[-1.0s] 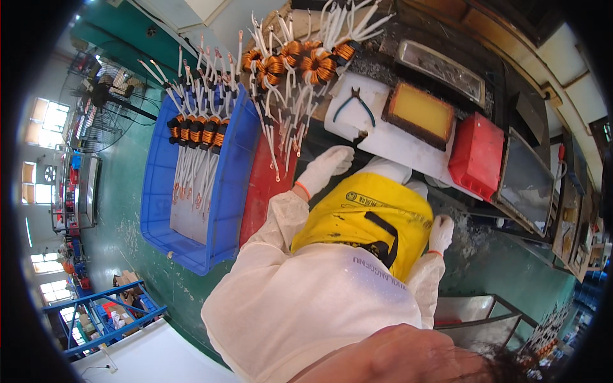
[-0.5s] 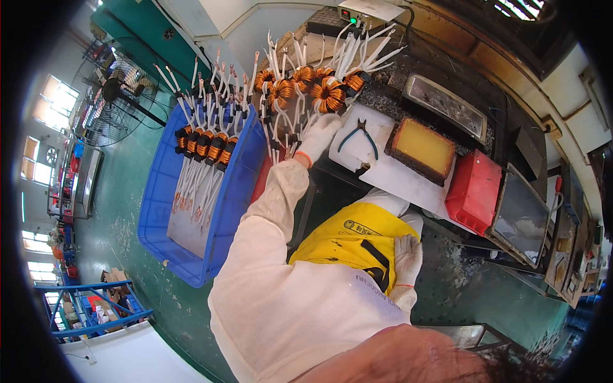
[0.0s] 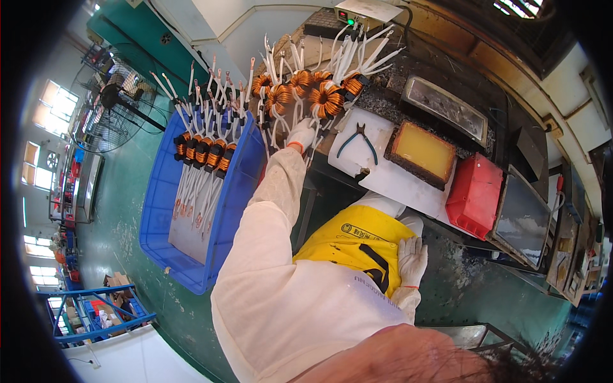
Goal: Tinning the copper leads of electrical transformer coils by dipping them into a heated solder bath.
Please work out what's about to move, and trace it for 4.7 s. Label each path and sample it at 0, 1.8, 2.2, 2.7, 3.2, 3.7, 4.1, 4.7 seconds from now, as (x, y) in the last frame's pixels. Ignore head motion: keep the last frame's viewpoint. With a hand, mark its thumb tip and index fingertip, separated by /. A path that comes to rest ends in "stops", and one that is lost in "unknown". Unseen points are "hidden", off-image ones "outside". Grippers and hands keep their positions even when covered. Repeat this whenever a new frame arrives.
toroidal copper coil with white leads: (327, 99) (370, 149) (401, 251) (395, 252) (412, 268) (414, 272) (412, 268) (417, 267)
left hand: (313, 128)/(311, 122) (341, 180)/(342, 172) (376, 248)/(380, 238) (373, 246)/(370, 237) (390, 251)/(391, 246) (401, 268)/(411, 264) (377, 234)/(381, 225) (372, 242)/(376, 244)
right hand: (427, 246)/(420, 239) (452, 239)/(442, 228) (452, 271)/(448, 262) (423, 280)/(421, 273) (421, 288)/(433, 279) (400, 279)/(416, 265) (402, 277)/(419, 264) (402, 273)/(421, 264)

